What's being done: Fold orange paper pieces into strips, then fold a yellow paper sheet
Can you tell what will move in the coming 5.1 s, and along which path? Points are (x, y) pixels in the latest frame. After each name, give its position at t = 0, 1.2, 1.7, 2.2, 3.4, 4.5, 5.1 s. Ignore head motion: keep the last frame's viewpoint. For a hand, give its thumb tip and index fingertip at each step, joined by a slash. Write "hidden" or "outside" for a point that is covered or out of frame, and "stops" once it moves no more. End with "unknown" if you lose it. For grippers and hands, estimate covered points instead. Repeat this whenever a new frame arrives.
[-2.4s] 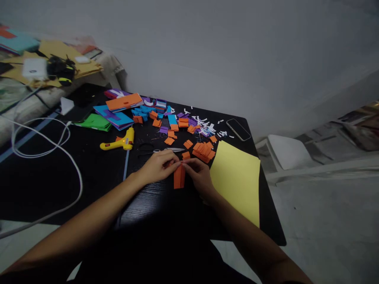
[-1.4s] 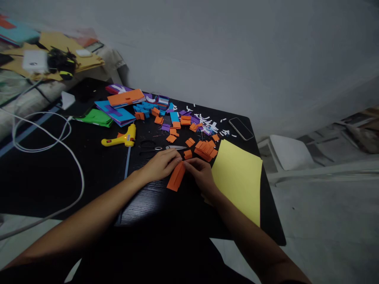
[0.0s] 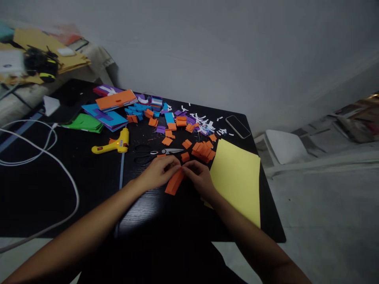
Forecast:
folded orange paper strips: (175, 181) (174, 184) (173, 181) (171, 182) (173, 182) (177, 175) (176, 169)
left hand: (180, 167)/(179, 170) (180, 167)/(178, 170) (181, 166)/(178, 170) (182, 166)/(179, 170) (179, 165)/(177, 170) (174, 171)/(181, 162) (180, 168)/(181, 162)
right hand: (182, 169)/(183, 170) (182, 168)/(183, 170) (183, 168)/(185, 170) (183, 169)/(183, 171) (183, 169)/(184, 172) (183, 170)/(182, 160) (184, 169)/(184, 161)

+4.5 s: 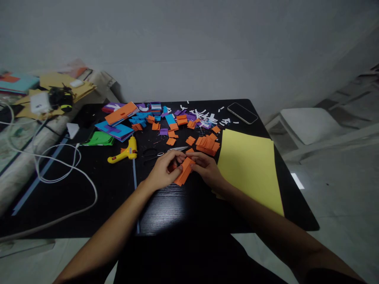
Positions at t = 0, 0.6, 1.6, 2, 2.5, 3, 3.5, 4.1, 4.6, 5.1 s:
folded orange paper strips: (184, 171) (183, 165) (184, 168) (183, 166) (182, 171) (183, 175) (186, 180) (185, 176) stops
left hand: (181, 167)/(186, 158) (186, 163)/(187, 158) (182, 165)/(187, 157) (183, 171)/(189, 158) (184, 170)/(188, 162) (178, 171)/(192, 164) (185, 169)/(188, 165) stops

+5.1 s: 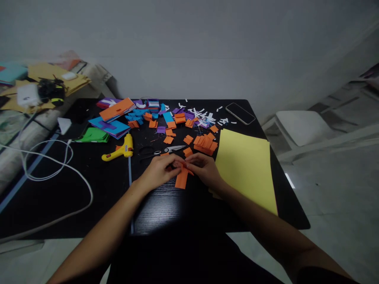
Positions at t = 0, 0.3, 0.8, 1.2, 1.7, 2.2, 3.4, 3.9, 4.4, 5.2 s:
folded orange paper strips: (182, 176) (181, 178) (180, 178) (180, 176) (179, 176) (180, 180) (180, 184) (179, 182) (179, 181) (184, 170)
left hand: (181, 168)/(185, 164) (180, 169)/(186, 166) (180, 170)/(186, 166) (180, 169)/(184, 161) (181, 169)/(186, 164) (180, 171)/(184, 167) (183, 176)/(185, 171) (182, 175)/(184, 169) (182, 174)/(185, 168) (184, 165)/(183, 164)
right hand: (183, 165)/(186, 162) (182, 168)/(185, 162) (182, 170)/(184, 162) (184, 167)/(182, 158) (183, 166)/(185, 161) (183, 168)/(186, 161) (182, 175)/(183, 166) (183, 172)/(184, 163) (184, 172)/(184, 165) (185, 166)/(186, 163)

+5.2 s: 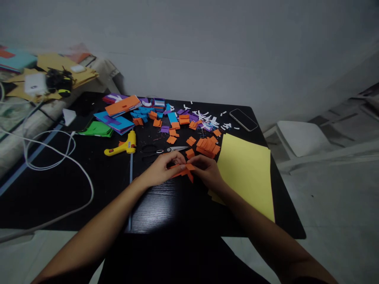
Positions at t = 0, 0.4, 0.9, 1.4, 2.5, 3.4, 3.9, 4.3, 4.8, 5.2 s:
folded orange paper strips: (185, 171) (188, 174) (188, 175) (181, 176) (185, 186) (184, 183) (181, 190) (181, 187) (182, 185) (179, 183)
left hand: (186, 166)/(185, 165) (189, 169)/(185, 166) (188, 166)/(185, 167) (177, 171)/(189, 161) (182, 180)/(181, 176) (177, 174)/(179, 171) (179, 177)/(184, 174) (181, 174)/(184, 172) (182, 172)/(184, 170) (182, 171)/(184, 170)
right hand: (187, 167)/(188, 164) (187, 166)/(188, 164) (187, 166)/(188, 164) (187, 166)/(189, 160) (183, 181)/(190, 178) (189, 180)/(189, 185) (187, 182)/(185, 189) (188, 182)/(184, 186) (186, 167)/(188, 169) (184, 171)/(187, 169)

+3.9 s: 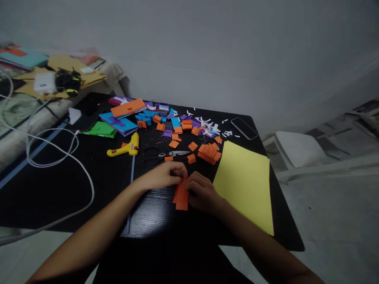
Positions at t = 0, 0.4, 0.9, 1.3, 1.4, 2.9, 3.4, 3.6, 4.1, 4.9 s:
folded orange paper strips: (182, 194) (181, 191) (182, 189) (180, 188) (180, 188) (181, 185) (180, 187) (179, 187) (179, 188) (179, 190)
left hand: (180, 182)/(185, 179) (182, 179)/(185, 177) (183, 177)/(185, 175) (184, 175)/(185, 175) (184, 175)/(185, 175) (184, 174)/(184, 171) (179, 175)/(182, 172) (180, 177)/(182, 175) (181, 180)/(180, 178) (181, 181)/(180, 181)
right hand: (188, 187)/(186, 194) (188, 187)/(184, 190) (188, 172)/(189, 173) (186, 176)/(188, 174) (186, 175)/(188, 174) (186, 180)/(183, 173) (185, 182)/(184, 176) (185, 182)/(183, 176) (185, 182)/(182, 176) (184, 183)/(182, 180)

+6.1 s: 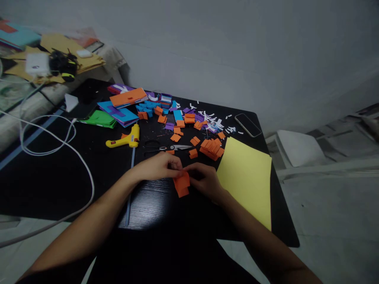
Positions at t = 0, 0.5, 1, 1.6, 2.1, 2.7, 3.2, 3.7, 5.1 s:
folded orange paper strips: (182, 184) (183, 183) (181, 184) (180, 184) (181, 182) (181, 182) (181, 185) (180, 185) (183, 175)
left hand: (183, 175)/(180, 176) (183, 174)/(181, 176) (182, 174)/(182, 176) (182, 174)/(181, 176) (181, 172)/(182, 174) (182, 171)/(181, 173) (180, 175)/(180, 177) (179, 176)/(180, 178) (183, 168)/(181, 167)
right hand: (185, 176)/(182, 171) (185, 176)/(183, 171) (185, 177)/(182, 172) (185, 177)/(183, 173) (185, 176)/(184, 171) (185, 175)/(184, 170) (185, 178)/(182, 173) (184, 178)/(182, 173) (186, 173)/(191, 164)

